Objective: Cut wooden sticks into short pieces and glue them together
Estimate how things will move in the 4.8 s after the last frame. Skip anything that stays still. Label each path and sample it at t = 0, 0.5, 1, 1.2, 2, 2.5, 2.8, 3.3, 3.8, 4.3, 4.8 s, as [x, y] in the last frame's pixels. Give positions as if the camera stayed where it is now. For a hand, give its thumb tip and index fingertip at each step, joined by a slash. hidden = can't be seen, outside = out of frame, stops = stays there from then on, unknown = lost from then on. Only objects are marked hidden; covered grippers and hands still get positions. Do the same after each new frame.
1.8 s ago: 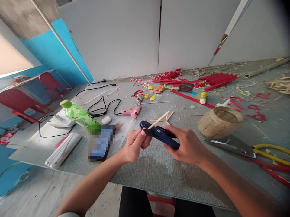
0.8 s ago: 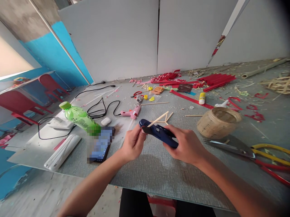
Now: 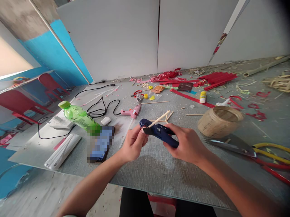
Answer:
blue pipe cutter: [159, 132] [159, 132] [159, 132] [160, 133] [158, 132] [159, 131] [159, 131] [158, 131] [184, 161] [179, 161] [179, 161]
thin wooden stick: [158, 119] [158, 120] [158, 119] [159, 119] [158, 116] [154, 114] [154, 114] [154, 114] [162, 127] [171, 148] [165, 148]
left hand: [143, 131]/[145, 140] [143, 131]/[144, 141] [144, 132]/[145, 141] [144, 132]/[145, 141] [144, 128]/[147, 137] [144, 126]/[143, 140] [144, 125]/[143, 139] [142, 123]/[139, 137] [144, 137]/[140, 148] [160, 148]/[149, 155] [164, 145]/[158, 158]
right hand: [166, 139]/[163, 131] [166, 140]/[162, 131] [166, 139]/[164, 133] [167, 139]/[164, 134] [163, 141]/[163, 138] [157, 140]/[164, 145] [157, 140]/[165, 146] [159, 140]/[157, 134] [186, 168]/[189, 150] [178, 153]/[181, 151] [165, 143]/[172, 156]

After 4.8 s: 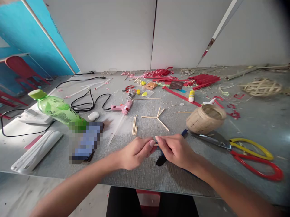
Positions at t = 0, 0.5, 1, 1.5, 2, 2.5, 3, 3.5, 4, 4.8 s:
thin wooden stick: [157, 144] [160, 149] hidden hidden hidden [171, 145] [169, 145] [170, 145] [168, 149] [194, 169]
short wooden stick piece: hidden hidden hidden hidden [149, 144] [153, 144] [153, 146] [152, 148] [153, 149] [145, 138]
left hand: [156, 142]/[149, 154] [157, 144]/[147, 159] [154, 143]/[149, 153] [149, 136]/[139, 149] [151, 145]/[144, 152] [155, 145]/[150, 156] [156, 146]/[150, 156] [152, 151]/[144, 153] [153, 151]/[143, 152] [145, 132]/[137, 138]
right hand: [156, 139]/[162, 152] [162, 144]/[171, 158] [164, 140]/[171, 152] [163, 141]/[175, 152] [165, 141]/[174, 153] [157, 146]/[155, 146] [156, 146]/[155, 146] [155, 147]/[154, 149] [158, 148]/[154, 149] [185, 169]/[186, 161]

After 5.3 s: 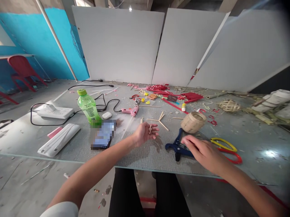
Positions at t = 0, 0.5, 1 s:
short wooden stick piece: [150, 129] [153, 127] [157, 126]
left hand: [152, 126]/[157, 125] [155, 124]/[157, 122] [161, 126]/[162, 124]
right hand: [183, 141]/[182, 145] [155, 131]/[155, 124] [158, 130]/[156, 126]

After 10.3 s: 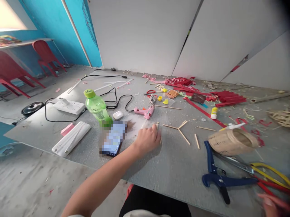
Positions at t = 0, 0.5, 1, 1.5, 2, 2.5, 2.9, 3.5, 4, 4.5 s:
thin wooden stick: [157, 127] [157, 130] [156, 128] [153, 133] [151, 129] [149, 128] [150, 127] [153, 128] [153, 126] [154, 126]
left hand: [159, 132]/[154, 132] [155, 131]/[153, 132] [156, 131]/[151, 132] [154, 136]/[150, 139] [149, 133]/[146, 133] [148, 132]/[146, 133] [149, 131]/[146, 132] [152, 131]/[149, 131] stops

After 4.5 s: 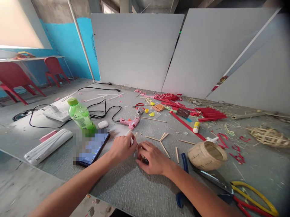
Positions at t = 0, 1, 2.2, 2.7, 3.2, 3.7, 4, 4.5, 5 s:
short wooden stick piece: [140, 151] [140, 151] [140, 151] [140, 151] [140, 151] [140, 151] [140, 151] [151, 161] [151, 157]
thin wooden stick: [135, 136] [141, 140] [140, 139] [138, 136] [138, 136] [137, 134] [139, 139] [147, 153] [148, 159]
long thin wooden stick: hidden hidden [134, 80] [169, 123] [157, 121] stops
left hand: [134, 139]/[133, 141] [139, 146]/[140, 147] [138, 145]/[140, 146] [137, 140]/[138, 143] [137, 140]/[138, 142] [137, 136]/[137, 140] [141, 140]/[140, 145] [150, 153]/[148, 157] [152, 156]/[152, 157]
right hand: [138, 160]/[140, 159] [143, 99]/[144, 96] [134, 89]/[138, 88] [172, 133]/[173, 130] [160, 126]/[161, 122] [174, 146]/[176, 144] [158, 170]/[158, 161] [156, 168]/[156, 172] [156, 163]/[153, 170]

